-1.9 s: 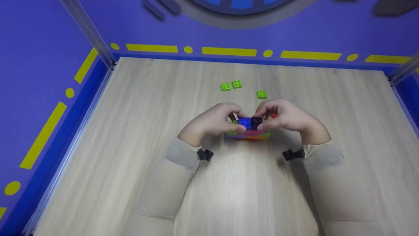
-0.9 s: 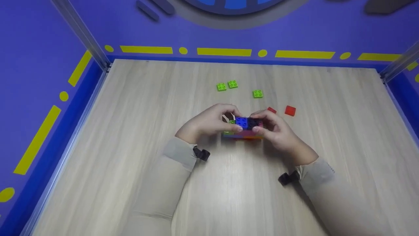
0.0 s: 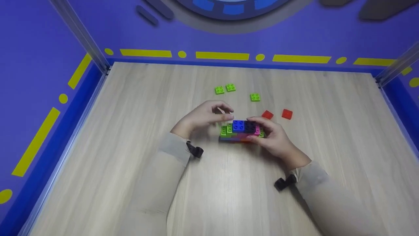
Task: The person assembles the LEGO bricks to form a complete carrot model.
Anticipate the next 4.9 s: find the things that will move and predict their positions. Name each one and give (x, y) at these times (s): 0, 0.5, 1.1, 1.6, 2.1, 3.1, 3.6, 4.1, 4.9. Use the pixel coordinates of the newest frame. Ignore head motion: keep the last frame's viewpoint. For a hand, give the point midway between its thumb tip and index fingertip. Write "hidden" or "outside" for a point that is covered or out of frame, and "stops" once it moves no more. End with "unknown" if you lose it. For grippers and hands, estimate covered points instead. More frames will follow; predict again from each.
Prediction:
lime green square brick: (219, 90) (219, 90) (220, 90) (220, 92) (213, 97) (231, 116) (234, 122) stops
left hand: (235, 117) (219, 93) (222, 93) (222, 95) (216, 102) (235, 120) (237, 127) stops

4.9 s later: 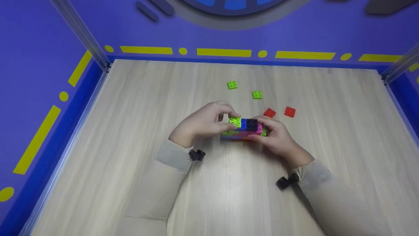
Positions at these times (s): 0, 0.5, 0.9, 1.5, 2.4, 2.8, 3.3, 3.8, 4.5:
red square brick: (269, 113) (269, 113) (269, 113) (269, 113) (267, 113) (267, 110) (266, 112) (259, 122) (259, 122)
right hand: (249, 131) (250, 132) (251, 130) (276, 109) (272, 117) (270, 114) (269, 117) (262, 125) (260, 126)

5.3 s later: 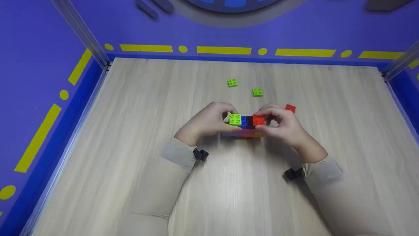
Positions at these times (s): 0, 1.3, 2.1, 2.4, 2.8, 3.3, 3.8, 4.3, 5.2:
lime green square brick: (232, 83) (232, 82) (233, 83) (234, 79) (238, 82) (243, 92) (246, 107) (248, 118) (247, 118)
left hand: (242, 127) (234, 85) (234, 86) (235, 84) (239, 86) (244, 96) (247, 111) (248, 122) (252, 124)

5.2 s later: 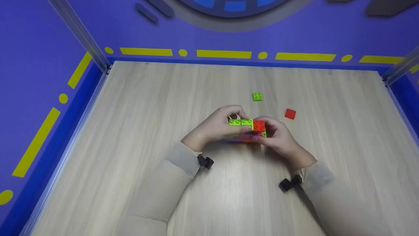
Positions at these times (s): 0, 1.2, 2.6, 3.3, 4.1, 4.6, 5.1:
lime green square brick: (257, 96) (257, 96) (257, 96) (257, 96) (252, 97) (239, 93) (233, 97)
left hand: (252, 129) (251, 129) (250, 97) (256, 97) (254, 100) (242, 98) (235, 102)

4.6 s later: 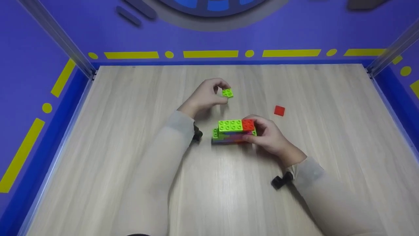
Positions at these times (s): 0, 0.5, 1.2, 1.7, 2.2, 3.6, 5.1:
lime green square brick: (227, 93) (221, 98) (214, 110) (218, 118) stops
left hand: (231, 97) (224, 102) (218, 114) (221, 123) (224, 123) (228, 126) (229, 129)
right hand: (244, 133) (244, 132) (244, 130) (244, 130) (244, 130) (244, 129) (281, 111)

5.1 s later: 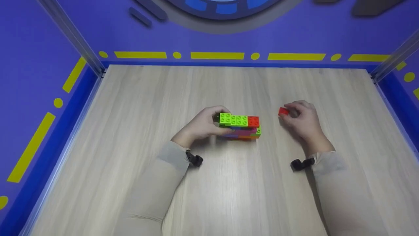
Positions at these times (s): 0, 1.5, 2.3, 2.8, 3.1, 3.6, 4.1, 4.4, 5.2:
red square brick: (283, 112) (269, 109) (261, 118) stops
left hand: (234, 128) (234, 128) (234, 128) (234, 129) (234, 129) (234, 129) (235, 129) (235, 129) (225, 133)
right hand: (285, 113) (270, 112) (260, 120) (260, 122) (260, 122) (260, 123) (259, 123) (258, 122) (258, 131)

